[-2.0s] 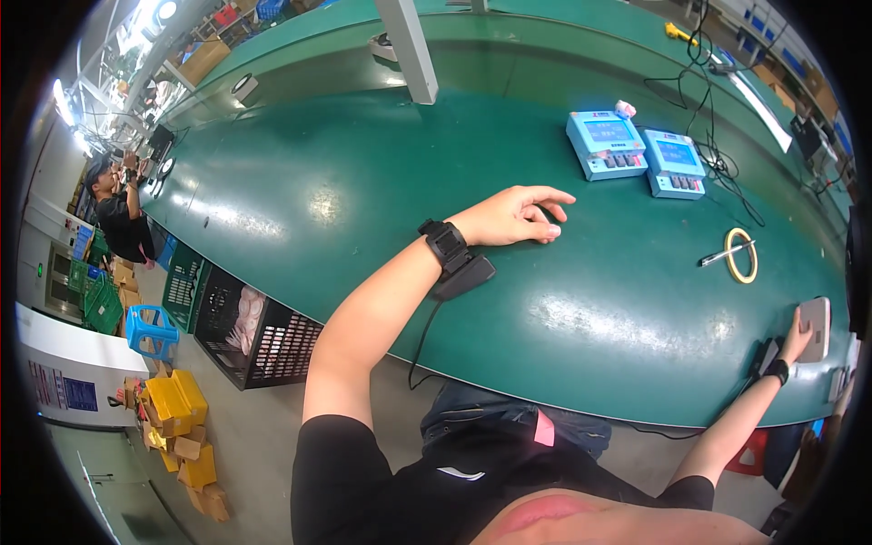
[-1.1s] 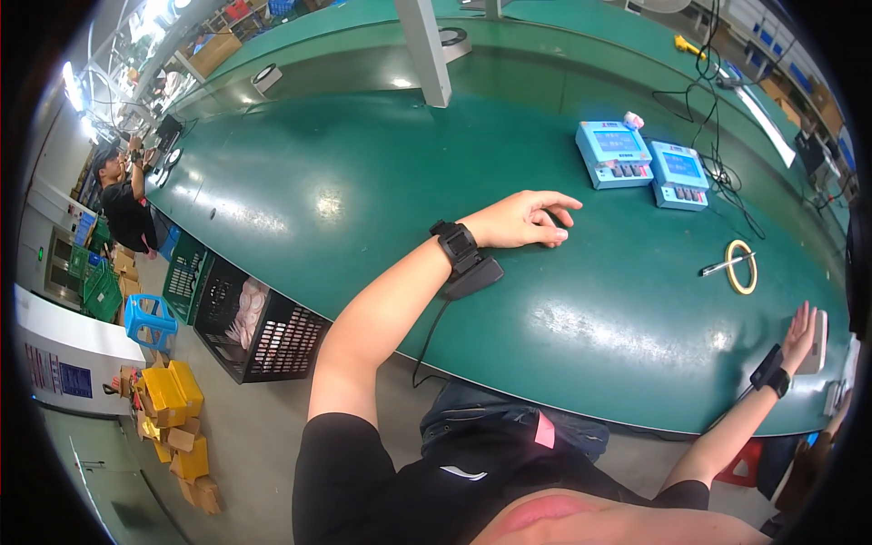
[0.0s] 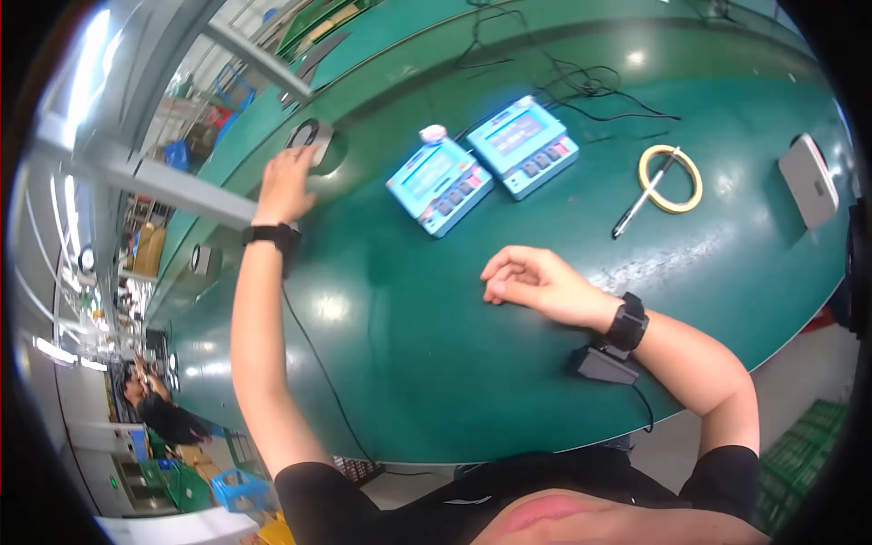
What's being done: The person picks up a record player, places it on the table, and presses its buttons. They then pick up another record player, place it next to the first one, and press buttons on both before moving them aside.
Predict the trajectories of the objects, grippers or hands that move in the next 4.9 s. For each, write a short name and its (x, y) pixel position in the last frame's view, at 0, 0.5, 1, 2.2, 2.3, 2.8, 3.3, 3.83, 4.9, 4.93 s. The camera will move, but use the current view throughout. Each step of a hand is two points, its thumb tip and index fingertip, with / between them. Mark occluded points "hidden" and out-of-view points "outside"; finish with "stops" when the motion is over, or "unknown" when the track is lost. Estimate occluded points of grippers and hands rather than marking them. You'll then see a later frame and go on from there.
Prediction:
white mini record player with black disc: (313, 144) (316, 142) (361, 240) (537, 292) (533, 293) (526, 285) (523, 271) (520, 252) (509, 238) (509, 238)
left hand: (309, 189)/(317, 143) (313, 139)/(337, 109) (356, 214)/(329, 202) (483, 354)/(478, 254) (479, 357)/(473, 258) (475, 359)/(456, 259) (480, 347)/(447, 253) (461, 300)/(444, 234) (431, 253)/(438, 238) (431, 252)/(437, 238)
right hand: (494, 286)/(485, 280) (486, 302)/(481, 295) (491, 296)/(480, 272) (529, 370)/(495, 249) (524, 392)/(483, 279) (528, 371)/(477, 287) (531, 351)/(484, 273) (521, 333)/(494, 250) (528, 314)/(509, 251) (528, 313)/(509, 251)

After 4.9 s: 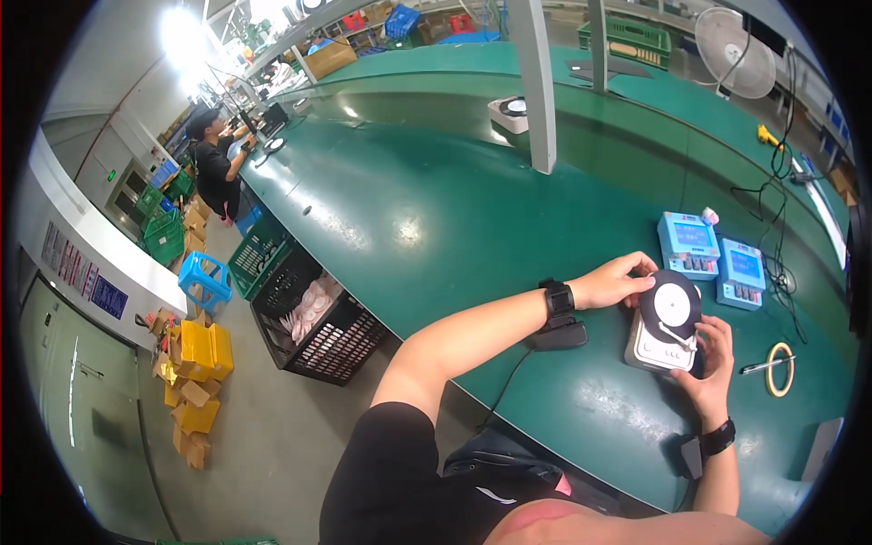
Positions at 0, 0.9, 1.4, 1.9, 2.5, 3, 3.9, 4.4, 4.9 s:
white mini record player with black disc: (666, 322) (666, 321) (667, 320) (667, 322) (666, 322) (667, 321) (672, 325) (683, 340) (682, 340)
left hand: (653, 281)/(656, 276) (655, 285)/(662, 277) (655, 283)/(663, 276) (656, 284)/(663, 277) (655, 283)/(661, 278) (654, 284)/(660, 277) (655, 296)/(660, 282) (630, 262)/(661, 245) (652, 300)/(684, 288)

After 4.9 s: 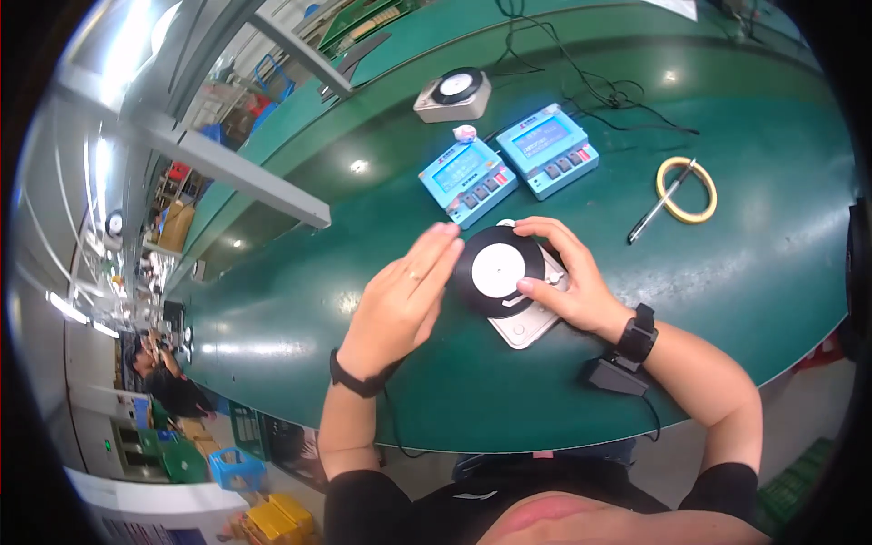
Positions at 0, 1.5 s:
white mini record player with black disc: (511, 283) (544, 284)
white mini record player with black disc: (454, 95) (494, 90)
left hand: (439, 283)/(458, 247) (505, 91)/(464, 73)

